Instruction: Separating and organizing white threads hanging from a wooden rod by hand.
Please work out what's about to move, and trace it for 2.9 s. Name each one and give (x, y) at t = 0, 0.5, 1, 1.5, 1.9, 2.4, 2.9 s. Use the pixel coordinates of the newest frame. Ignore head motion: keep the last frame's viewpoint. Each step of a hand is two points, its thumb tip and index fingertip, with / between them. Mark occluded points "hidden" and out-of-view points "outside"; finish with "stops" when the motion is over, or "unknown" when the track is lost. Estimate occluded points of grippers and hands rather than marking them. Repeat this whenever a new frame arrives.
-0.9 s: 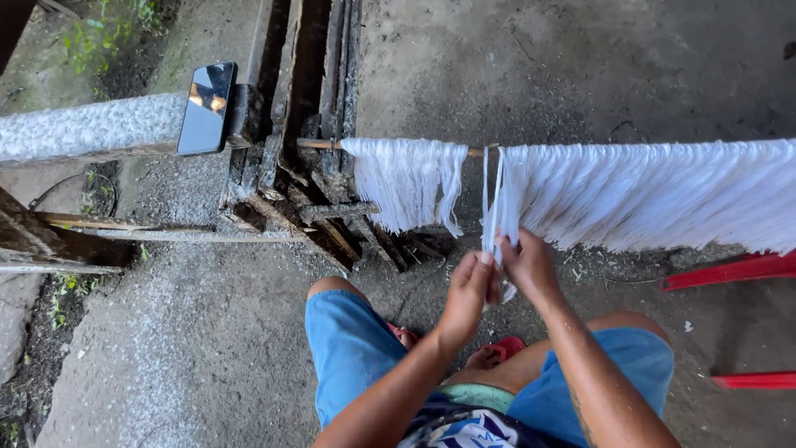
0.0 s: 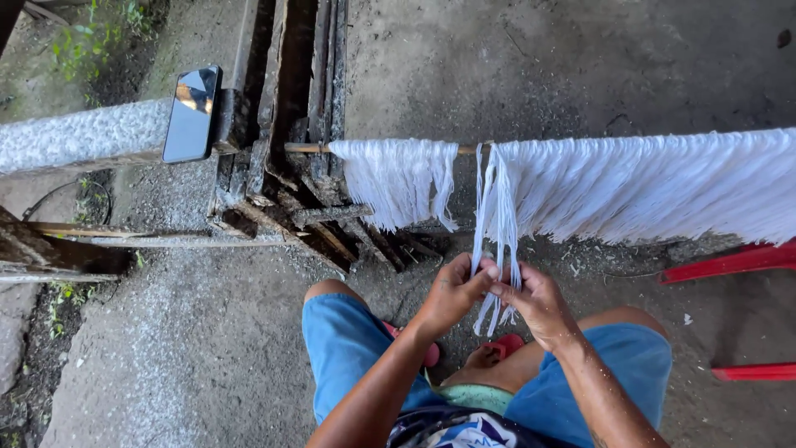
bunch of white threads: (498, 230) (498, 230) (489, 233) (483, 222) (483, 230) (489, 222) (493, 232)
left hand: (496, 270)/(491, 270) (470, 267)/(474, 266) (474, 270)/(476, 273) (450, 258)/(456, 256) (460, 269)/(466, 276) (465, 265)/(476, 274) (491, 266)/(485, 279)
right hand: (482, 283)/(491, 276) (517, 277)/(515, 273) (499, 272)/(488, 268) (521, 245)/(527, 244) (483, 262)/(476, 261) (498, 269)/(502, 271) (494, 281)/(500, 278)

